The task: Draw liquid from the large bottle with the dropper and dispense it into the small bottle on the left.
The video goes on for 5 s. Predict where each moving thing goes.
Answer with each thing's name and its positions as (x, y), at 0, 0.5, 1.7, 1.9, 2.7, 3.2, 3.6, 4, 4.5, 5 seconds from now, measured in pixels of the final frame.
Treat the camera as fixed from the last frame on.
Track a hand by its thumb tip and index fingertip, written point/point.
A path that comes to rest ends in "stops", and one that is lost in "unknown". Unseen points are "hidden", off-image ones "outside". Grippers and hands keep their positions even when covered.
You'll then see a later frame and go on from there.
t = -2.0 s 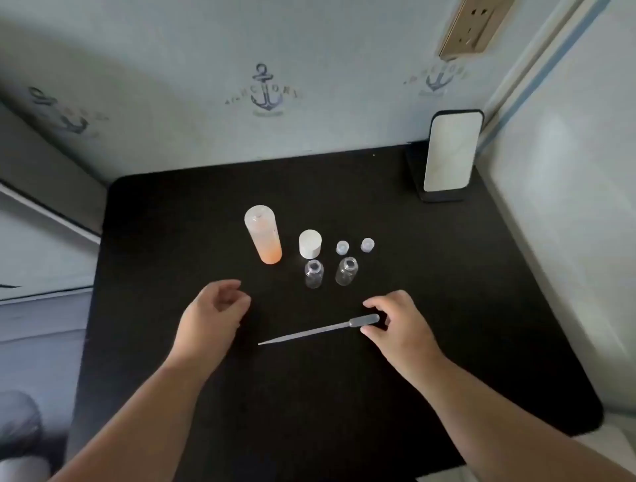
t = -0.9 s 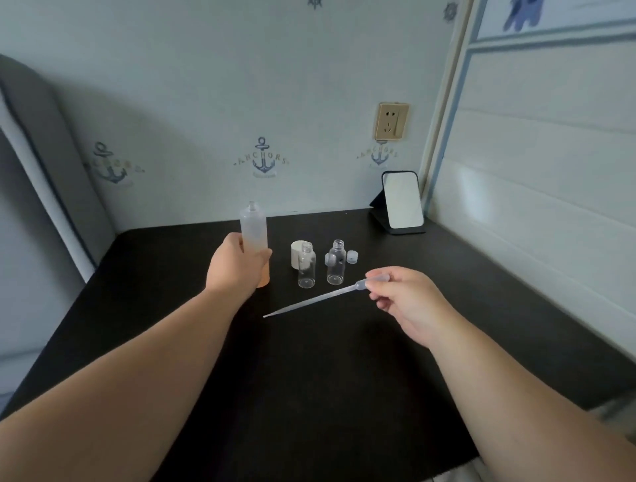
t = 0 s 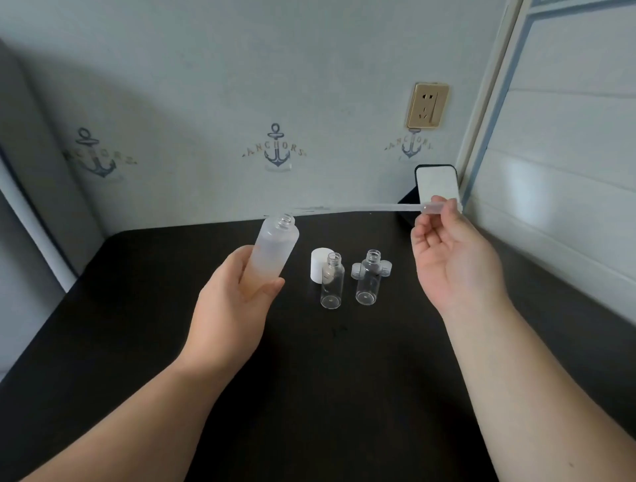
large frosted orange bottle: (268, 257) (268, 259) (289, 268) (289, 269) (272, 257) (263, 268) stops
plastic dropper: (373, 208) (385, 216) (316, 250) (329, 245) (395, 214) (392, 223) (399, 224) (398, 227) (394, 235) (384, 246)
small clear bottle: (332, 282) (332, 282) (332, 282) (332, 282) (332, 282) (332, 282) (332, 282) (331, 279) (315, 299) (300, 302)
left hand: (278, 276)/(273, 257) (270, 279)/(267, 259) (285, 291)/(281, 261) (287, 290)/(281, 261) (282, 276)/(264, 255) (288, 278)/(245, 248) (327, 313)/(317, 286) (338, 294)/(315, 273) (330, 312)/(311, 299) (318, 317)/(300, 293)
right hand: (443, 204)/(428, 202) (445, 209)/(437, 206) (351, 219)/(350, 219) (370, 218)/(364, 221) (461, 205)/(451, 202) (453, 215)/(445, 214) (458, 219)/(447, 219) (455, 221)/(447, 223) (448, 222)/(441, 225) (444, 221)/(434, 224)

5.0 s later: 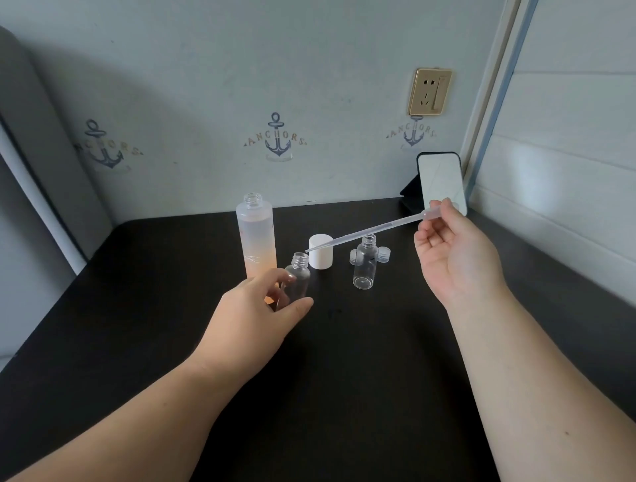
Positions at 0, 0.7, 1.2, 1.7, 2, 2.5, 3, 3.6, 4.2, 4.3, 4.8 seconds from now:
large frosted orange bottle: (258, 248) (258, 248) (258, 248) (258, 248) (258, 248) (258, 248) (258, 248) (263, 252) (280, 249) (281, 251) (289, 259)
plastic dropper: (378, 229) (379, 241) (379, 246) (379, 240) (386, 233) (389, 233) (381, 230) (374, 225) (391, 215) (393, 216) (386, 224)
small clear bottle: (294, 282) (307, 295) (311, 299) (310, 299) (313, 299) (317, 303) stops
left hand: (311, 297)/(294, 274) (318, 312)/(308, 285) (322, 315)/(311, 285) (323, 317)/(310, 292) (329, 318)/(310, 291) (342, 324)/(309, 307) (269, 266)/(232, 233) (283, 267)/(264, 249) (283, 273)/(279, 247) (280, 275)/(278, 249) (279, 283)/(279, 251)
right hand: (439, 204)/(429, 206) (433, 205)/(423, 201) (424, 209)/(419, 206) (426, 199)/(425, 196) (437, 188)/(434, 190) (446, 213)/(433, 215) (440, 221)/(433, 224) (437, 217)/(426, 220) (453, 210)/(442, 209) (454, 209)/(445, 209) (441, 207)/(438, 209)

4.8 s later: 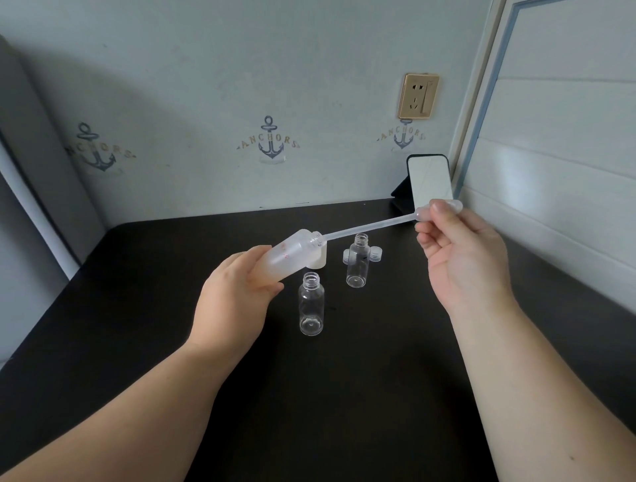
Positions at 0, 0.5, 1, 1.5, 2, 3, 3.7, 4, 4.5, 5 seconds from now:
large frosted orange bottle: (284, 259) (291, 264) (289, 264) (274, 251) (261, 254) stops
plastic dropper: (378, 225) (330, 247) (355, 235) (390, 214) (393, 238) (394, 238) (380, 253) (381, 253) (392, 243) (391, 238)
left hand: (275, 283)/(274, 252) (279, 286)/(275, 249) (277, 286)/(272, 248) (275, 274)/(270, 255) (281, 270)/(253, 246) (328, 314)/(314, 287) (313, 317)/(316, 293) (316, 316)/(317, 291) (319, 316)/(313, 292) (336, 324)/(315, 287)
right hand: (430, 207)/(427, 209) (378, 228)/(373, 226) (412, 216)/(400, 216) (452, 206)/(442, 210) (445, 210)/(438, 214) (443, 209)/(436, 212) (427, 218)/(425, 221) (427, 220)/(427, 223) (440, 216)/(437, 216) (444, 215)/(438, 221)

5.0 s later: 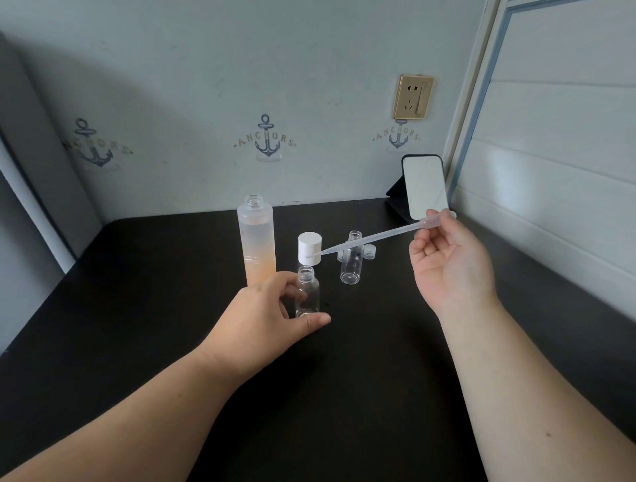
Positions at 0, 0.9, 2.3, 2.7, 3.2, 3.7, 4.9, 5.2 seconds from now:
large frosted orange bottle: (258, 247) (259, 250) (291, 263) (291, 262) (287, 261) (270, 246) (264, 251) (264, 251)
plastic dropper: (384, 235) (367, 223) (344, 241) (322, 248) (356, 231) (381, 215) (385, 238) (385, 238)
left hand: (328, 317)/(308, 282) (277, 269)/(257, 248) (278, 288)/(280, 255) (278, 286)/(278, 250) (274, 283)/(270, 248) (272, 272)/(263, 251) (248, 277)/(257, 267) (324, 308)/(310, 276)
right hand: (435, 213)/(428, 218) (427, 214)/(416, 213) (393, 219)/(386, 218) (375, 230)/(364, 231) (416, 213)/(404, 211) (446, 208)/(436, 212) (435, 210)/(427, 208) (436, 209)/(427, 207)

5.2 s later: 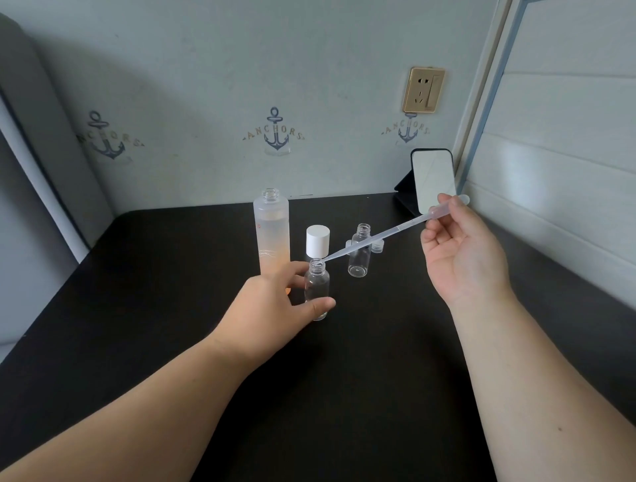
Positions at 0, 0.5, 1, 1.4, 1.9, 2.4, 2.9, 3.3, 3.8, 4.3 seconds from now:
large frosted orange bottle: (273, 242) (273, 242) (273, 242) (273, 242) (273, 242) (273, 243) (281, 242) (283, 245) (293, 252) (300, 256)
plastic dropper: (394, 231) (387, 238) (381, 243) (392, 232) (391, 226) (379, 222) (385, 200) (390, 210) (367, 223) (329, 244)
left hand: (332, 299)/(318, 267) (317, 302)/(319, 281) (318, 303)/(318, 282) (320, 300)/(315, 279) (327, 302)/(314, 272) (288, 262)/(265, 230) (289, 265)/(276, 238) (278, 269)/(276, 240) (281, 275)/(276, 238) (286, 279)/(282, 240)
right hand: (446, 202)/(437, 200) (436, 206)/(432, 207) (429, 211)/(429, 210) (439, 207)/(435, 202) (447, 203)/(433, 202) (434, 206)/(423, 206) (445, 200)/(436, 202) (446, 203)/(441, 200) (420, 207)/(418, 205) (382, 225)/(373, 219)

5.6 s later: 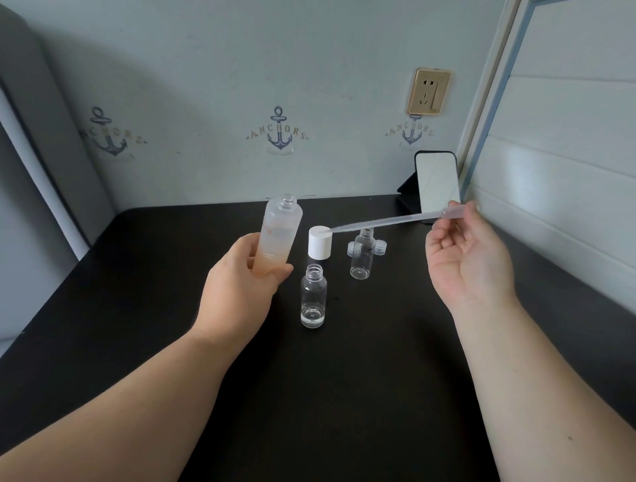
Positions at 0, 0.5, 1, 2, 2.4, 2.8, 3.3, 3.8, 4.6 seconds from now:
plastic dropper: (399, 220) (395, 234) (396, 234) (393, 240) (392, 241) (395, 234) (397, 227) (383, 215) (395, 210)
left hand: (285, 263)/(269, 240) (289, 261)/(266, 236) (261, 270)/(271, 261) (316, 303)/(314, 281) (317, 304)/(315, 282) (321, 304)/(308, 286) (296, 270)/(291, 266) (290, 262)/(271, 240) (282, 270)/(278, 246)
right hand: (458, 205)/(445, 205) (450, 204)/(437, 208) (453, 202)/(439, 204) (443, 207)/(436, 208) (443, 211)/(437, 210) (450, 208)/(441, 205) (456, 206)/(446, 210) (444, 206)/(432, 209) (454, 204)/(447, 204)

